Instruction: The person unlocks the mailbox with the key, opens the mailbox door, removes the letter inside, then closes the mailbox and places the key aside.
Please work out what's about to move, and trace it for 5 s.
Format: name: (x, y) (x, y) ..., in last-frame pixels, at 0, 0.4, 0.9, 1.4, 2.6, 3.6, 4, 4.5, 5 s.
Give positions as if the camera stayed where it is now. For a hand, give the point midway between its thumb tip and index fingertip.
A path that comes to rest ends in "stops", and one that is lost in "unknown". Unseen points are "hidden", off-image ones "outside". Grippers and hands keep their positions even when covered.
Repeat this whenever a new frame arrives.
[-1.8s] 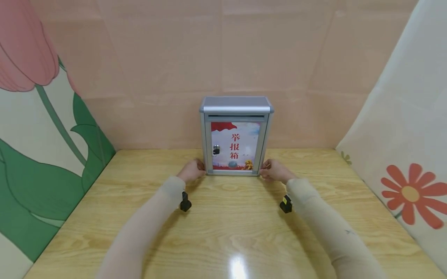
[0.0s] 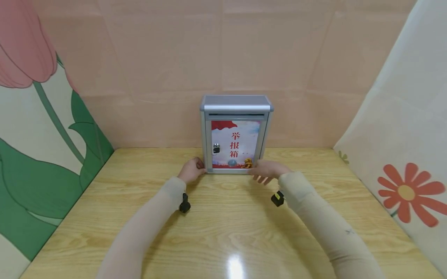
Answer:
black-headed keys: (217, 150) (217, 150) (217, 149) (217, 149) (216, 150) (217, 150) (216, 151) (218, 155) (220, 159)
right hand: (257, 171) (228, 152) (226, 150) (225, 151) (224, 148) (224, 149) (224, 150) (225, 154) (227, 159)

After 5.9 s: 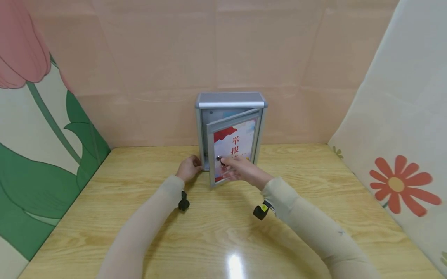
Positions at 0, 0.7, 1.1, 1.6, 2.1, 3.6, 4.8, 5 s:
black-headed keys: (222, 161) (228, 166) (233, 169) (241, 172) stops
light blue envelope: (230, 114) (230, 114) (230, 114) (230, 114) (230, 114) (232, 136) stops
left hand: (209, 166) (209, 166) (210, 165) (209, 166) (209, 166) (231, 138) (234, 142) (233, 142)
right hand: (229, 164) (236, 169) (241, 172) (249, 175) (251, 175) stops

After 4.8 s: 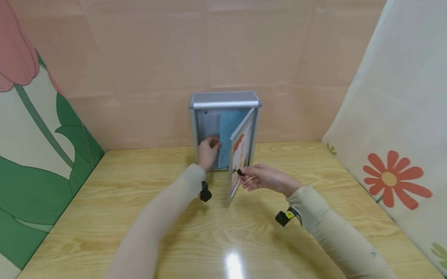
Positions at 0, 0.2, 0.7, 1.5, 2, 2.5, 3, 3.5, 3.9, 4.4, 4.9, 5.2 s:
black-headed keys: (240, 172) (240, 172) (240, 172) (240, 172) (240, 172) (240, 172) (240, 172) (239, 172) (238, 171) (234, 170) (218, 161) (211, 153)
light blue envelope: (226, 136) (226, 136) (213, 143) (164, 148) (180, 176) (179, 179) (185, 183) stops
left hand: (229, 142) (228, 142) (206, 146) (158, 148) (176, 172) (176, 176) (177, 180) (187, 164) (204, 154) stops
right hand: (249, 176) (249, 175) (249, 175) (249, 175) (249, 175) (249, 175) (248, 175) (247, 174) (247, 174) (243, 173) (227, 163) (219, 154)

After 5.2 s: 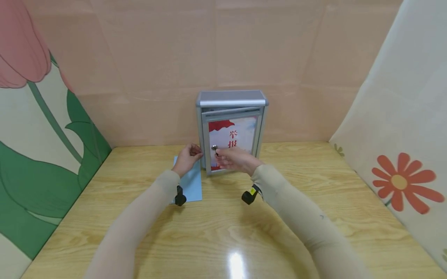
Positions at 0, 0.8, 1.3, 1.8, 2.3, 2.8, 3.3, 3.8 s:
black-headed keys: (216, 151) (213, 145) (213, 144) (213, 144) (213, 145) (212, 146) (220, 161) (236, 177)
right hand: (224, 152) (221, 146) (218, 148) (219, 146) (219, 147) (219, 147) (229, 164) (249, 178)

